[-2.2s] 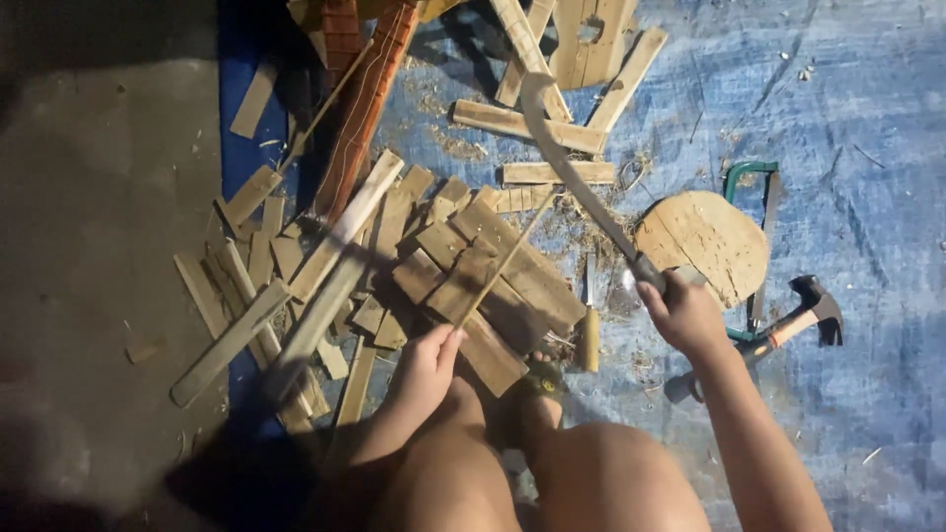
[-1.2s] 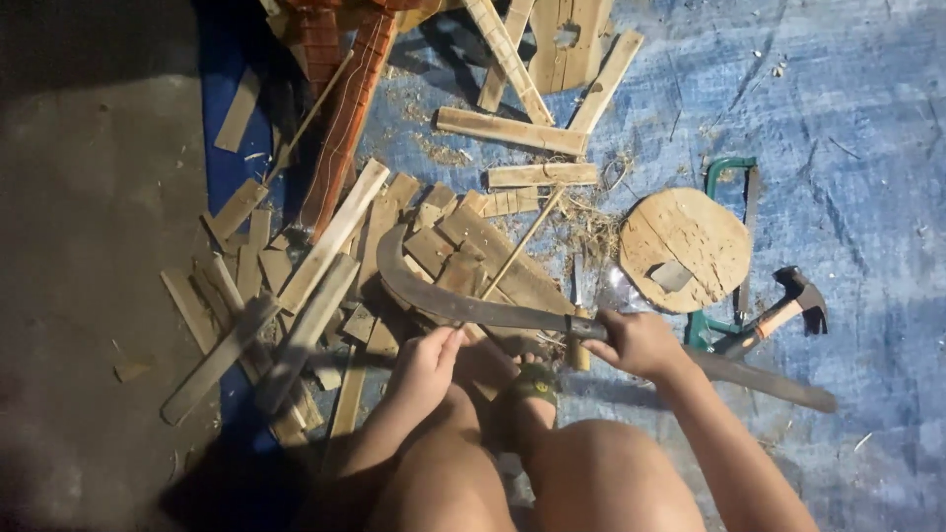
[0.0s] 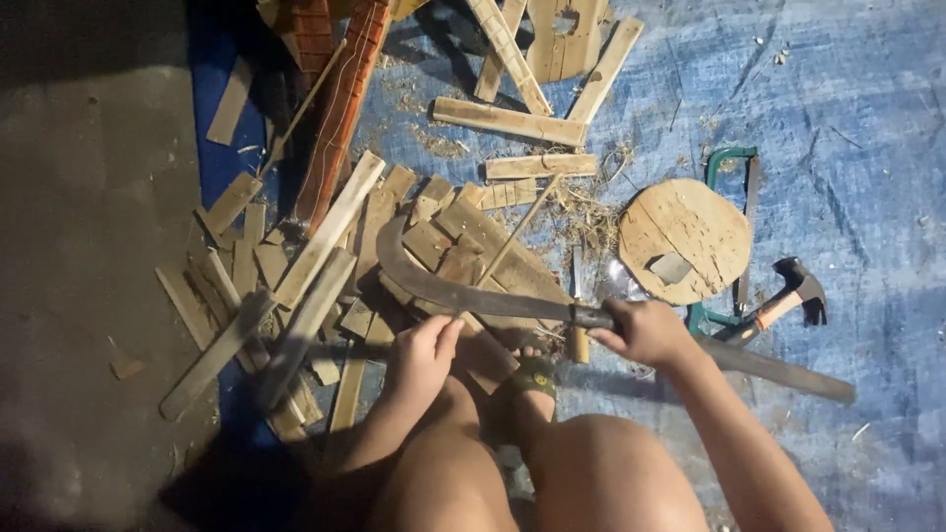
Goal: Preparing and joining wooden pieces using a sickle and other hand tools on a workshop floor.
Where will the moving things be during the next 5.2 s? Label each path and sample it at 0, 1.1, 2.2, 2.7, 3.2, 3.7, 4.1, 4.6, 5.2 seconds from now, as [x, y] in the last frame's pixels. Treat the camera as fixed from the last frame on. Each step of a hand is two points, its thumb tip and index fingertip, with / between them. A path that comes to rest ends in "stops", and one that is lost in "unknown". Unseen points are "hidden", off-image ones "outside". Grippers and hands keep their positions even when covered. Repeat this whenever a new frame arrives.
curved sickle with long handle: [562, 312] [554, 310] [565, 295] [617, 252] [559, 306] [561, 302] [650, 232] [553, 315] [607, 262]
thin wooden stick: [507, 247] [507, 231] [504, 238] [483, 255] [512, 246] [503, 261] [468, 271] [491, 260] [464, 289]
left hand: [459, 324]/[457, 334] [465, 311]/[464, 323] [452, 315]/[462, 321] [443, 321]/[445, 323] [461, 320]/[460, 325] [457, 324]/[458, 326] [424, 339]/[428, 338] [437, 337]/[446, 342] [429, 348]/[433, 352]
right hand: [592, 333]/[608, 314] [577, 339]/[594, 328] [592, 317]/[611, 305] [640, 288]/[656, 280] [589, 328]/[606, 311] [594, 319]/[611, 307] [679, 279]/[688, 288] [582, 337]/[598, 325] [631, 288]/[654, 288]

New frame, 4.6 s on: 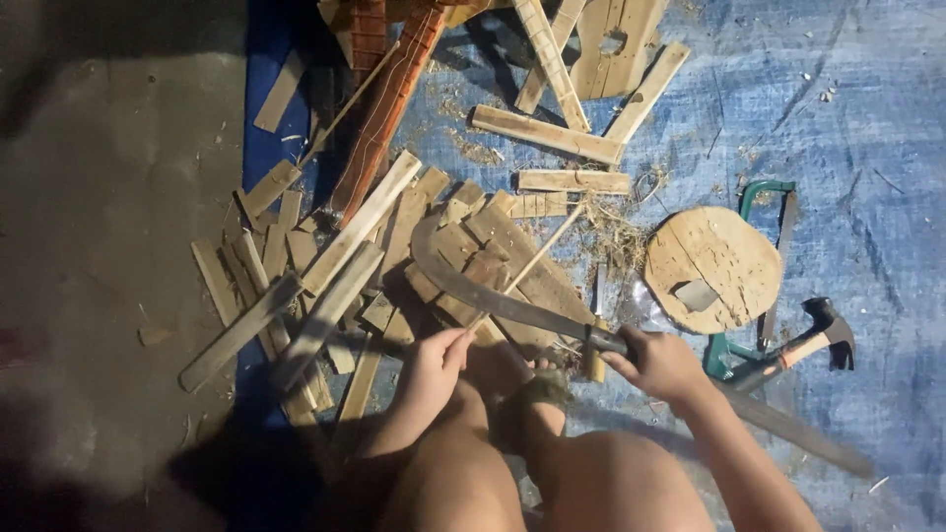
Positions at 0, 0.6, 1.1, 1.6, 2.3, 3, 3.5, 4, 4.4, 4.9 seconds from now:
curved sickle with long handle: [579, 331] [640, 284] [725, 242] [571, 331] [646, 282] [631, 302] [624, 311] stops
thin wooden stick: [526, 269] [497, 294] [481, 288] [522, 265] [421, 293] [388, 321] [399, 358] stops
left hand: [466, 339]/[473, 345] [456, 348]/[460, 353] [431, 360]/[439, 359] [472, 337]/[474, 341] [411, 330]/[406, 329] [372, 317]/[374, 308] [322, 332]/[310, 323] [269, 347]/[287, 359] [299, 370]/[286, 349] [298, 300]/[293, 275]
right hand: [607, 356]/[624, 346] [662, 313]/[686, 315] [736, 284]/[742, 317] [594, 356]/[610, 348] [650, 318]/[652, 344] [632, 336]/[650, 357] [623, 341]/[635, 362] stops

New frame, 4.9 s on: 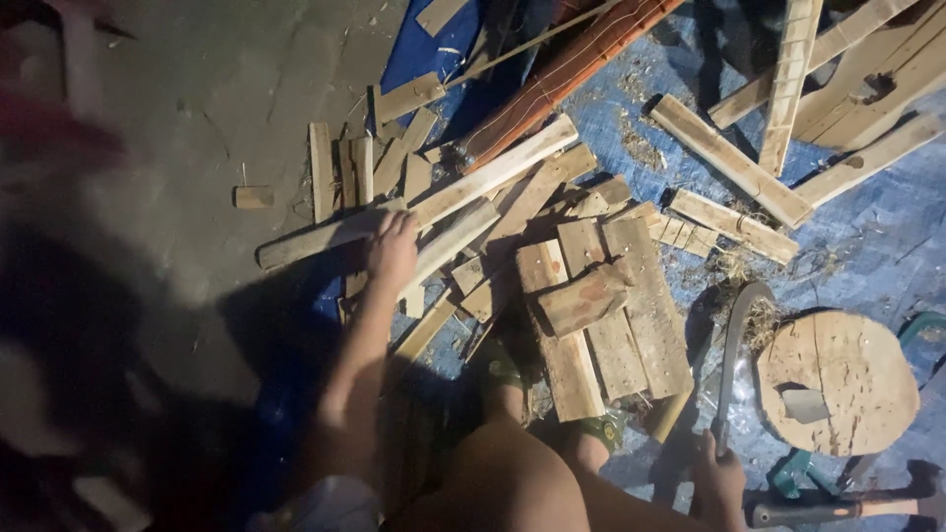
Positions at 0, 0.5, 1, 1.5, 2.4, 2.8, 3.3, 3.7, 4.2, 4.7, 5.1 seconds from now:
curved sickle with long handle: [723, 402] [721, 403] [719, 408] [683, 414] [637, 411] [635, 416] [655, 406] [662, 399] [660, 397] [661, 405] [646, 409]
long pale wooden slat: [491, 173] [492, 180] [501, 217] [582, 303] [593, 341] [606, 337] [604, 351] [610, 350] [617, 352] stops
left hand: [409, 241]/[414, 215] [421, 238]/[422, 209] [465, 259]/[448, 251] [565, 368]/[561, 341] [579, 395]/[570, 371] [581, 420]/[568, 390] [581, 426]/[566, 398] [588, 426]/[571, 395] [597, 418]/[576, 395] [584, 414]/[574, 398] [577, 408]/[573, 388]
right hand: [706, 434]/[703, 459] [705, 439]/[700, 463] [702, 448]/[691, 476] [678, 454]/[677, 445] [651, 449]/[631, 458] [655, 449]/[636, 459] [665, 444]/[649, 460] [668, 432]/[656, 439] [663, 433]/[652, 447] [672, 441]/[654, 455] [658, 445]/[640, 458]

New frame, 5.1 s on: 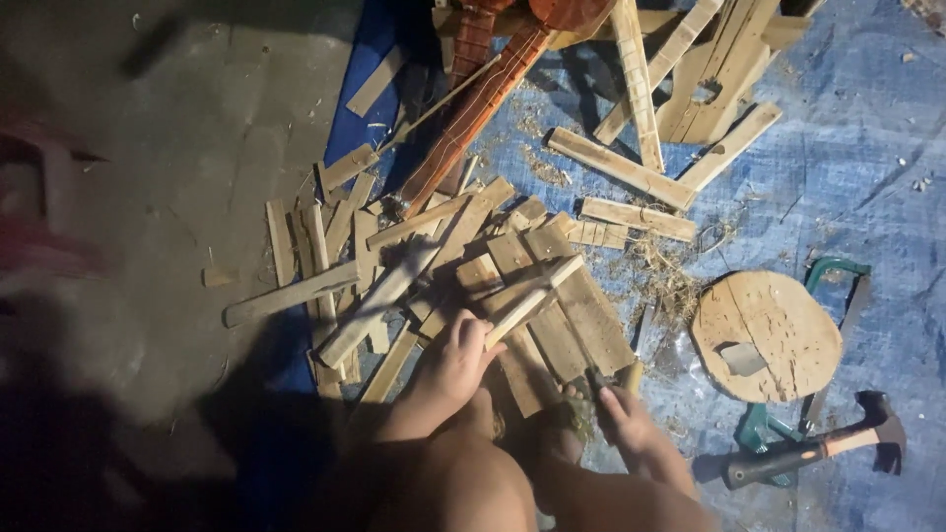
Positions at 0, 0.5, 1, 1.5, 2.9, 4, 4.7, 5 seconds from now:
curved sickle with long handle: [588, 362] [601, 359] [663, 342] [676, 369] [677, 372] [595, 351] [678, 308] [603, 345]
long pale wooden slat: [528, 301] [526, 305] [512, 304] [466, 296] [439, 263] stops
short brown wooden block: [516, 296] [516, 296] [516, 296] [516, 296] [516, 296] [557, 304] [561, 296] [564, 306]
left hand: [497, 351]/[487, 332] [506, 353]/[484, 334] [460, 340]/[456, 333] [397, 318]/[406, 323] [472, 326]/[447, 294] [543, 317]/[537, 316] stops
right hand: [604, 389]/[596, 408] [613, 381]/[609, 404] [662, 379]/[678, 405] [673, 398]/[687, 418] [666, 402]/[693, 405] [600, 383]/[605, 387] [679, 352]/[662, 362] [608, 368]/[616, 380]

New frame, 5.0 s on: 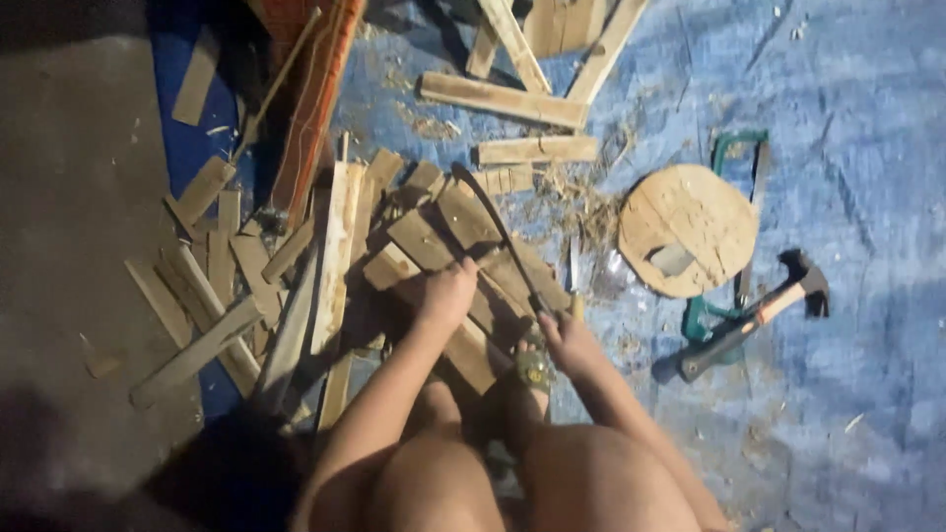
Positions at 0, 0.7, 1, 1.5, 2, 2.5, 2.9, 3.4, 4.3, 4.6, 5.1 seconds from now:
curved sickle with long handle: [529, 288] [531, 280] [543, 283] [531, 290] [554, 254] [543, 270] [537, 279] [542, 265] [531, 281] [553, 245] [529, 274]
right hand: [538, 312]/[552, 316] [537, 304]/[547, 315] [554, 296]/[550, 316] [538, 313]/[551, 321] [552, 297]/[559, 293] [548, 304]/[549, 302] [544, 306]/[554, 317] [539, 296]/[551, 300] [534, 304]/[539, 316] [553, 286]/[558, 297] [539, 302]/[549, 309]

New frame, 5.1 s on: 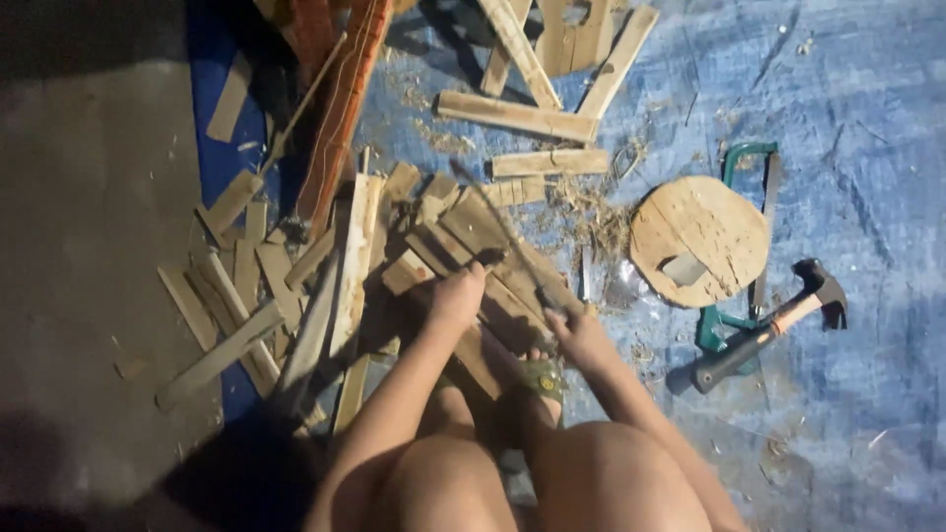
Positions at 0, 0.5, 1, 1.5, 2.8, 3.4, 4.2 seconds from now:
curved sickle with long handle: [538, 290] [536, 285] [565, 257] [561, 260] [550, 256] [534, 281] [550, 262]
right hand: [549, 317]/[559, 324] [542, 307]/[553, 319] [563, 288]/[565, 306] [564, 294]/[567, 314] [552, 294]/[559, 315] [545, 308]/[548, 322] [556, 290]/[553, 314]

